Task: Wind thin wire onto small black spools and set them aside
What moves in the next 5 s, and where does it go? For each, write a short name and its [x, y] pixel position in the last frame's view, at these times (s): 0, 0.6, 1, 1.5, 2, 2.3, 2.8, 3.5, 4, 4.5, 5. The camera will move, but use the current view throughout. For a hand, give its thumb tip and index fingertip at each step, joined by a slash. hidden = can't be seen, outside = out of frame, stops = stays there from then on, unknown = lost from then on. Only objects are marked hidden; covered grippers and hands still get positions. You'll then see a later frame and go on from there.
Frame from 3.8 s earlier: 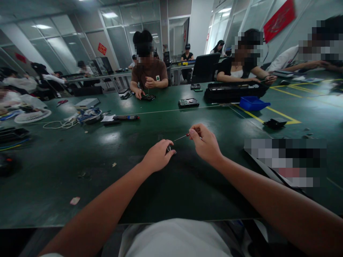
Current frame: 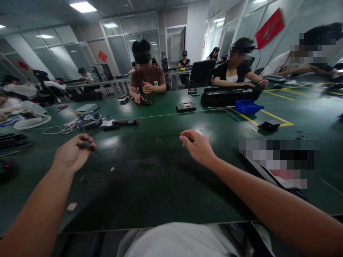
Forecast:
black spool with silver rim: [87, 146] [163, 147] [160, 147] [160, 147] [159, 147] [161, 149] stops
left hand: [87, 144]/[86, 140] [163, 148]/[167, 147] [164, 151]/[165, 144] [164, 151]/[166, 142] [163, 151]/[165, 142] [165, 153]/[168, 144] stops
right hand: [180, 137]/[180, 136] [179, 139]/[181, 142] [183, 139]/[179, 136] [179, 141]/[181, 143] [178, 144]/[176, 144] [181, 143]/[176, 140] [180, 142]/[179, 137] [182, 135]/[182, 137] [181, 136]/[181, 137] [185, 135]/[184, 136] [185, 136]/[184, 137]

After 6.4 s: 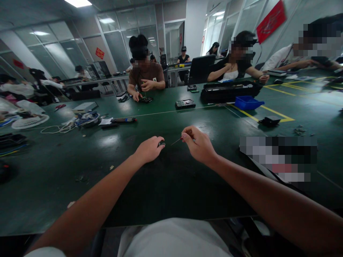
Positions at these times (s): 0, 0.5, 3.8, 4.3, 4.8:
black spool with silver rim: [161, 143] [153, 140] hidden hidden hidden
left hand: [164, 145]/[164, 141] [158, 142]/[157, 140] unknown

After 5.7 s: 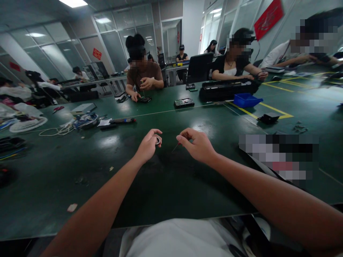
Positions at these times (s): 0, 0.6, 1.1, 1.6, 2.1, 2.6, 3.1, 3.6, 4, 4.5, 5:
thin red-handled screwdriver: [179, 143] [177, 137] [178, 140] [177, 140] [178, 141] [178, 140] [182, 135] [177, 138] [178, 137] [178, 137] [180, 135]
black spool with silver rim: [157, 141] [160, 144] stops
left hand: [157, 140]/[162, 134] [165, 148]/[166, 139] stops
right hand: [177, 136]/[179, 140] [179, 136]/[177, 134] [177, 139]/[177, 140] [179, 135]/[176, 138] [180, 134]/[176, 136] [179, 137]/[177, 133] [184, 126]/[184, 131] [179, 134]/[178, 135] [179, 133]/[178, 135] [179, 134]/[178, 135] [183, 130]/[182, 132]

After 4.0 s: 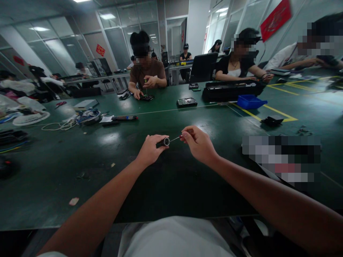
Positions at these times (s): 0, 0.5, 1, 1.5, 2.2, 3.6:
black spool with silver rim: [163, 143] [163, 142] [163, 143] [164, 143] [158, 136] [159, 137]
left hand: [167, 147]/[169, 137] [168, 146]/[169, 137] [168, 147]/[169, 138] [168, 148]/[170, 138] [163, 138]/[162, 132] [165, 138]/[164, 137]

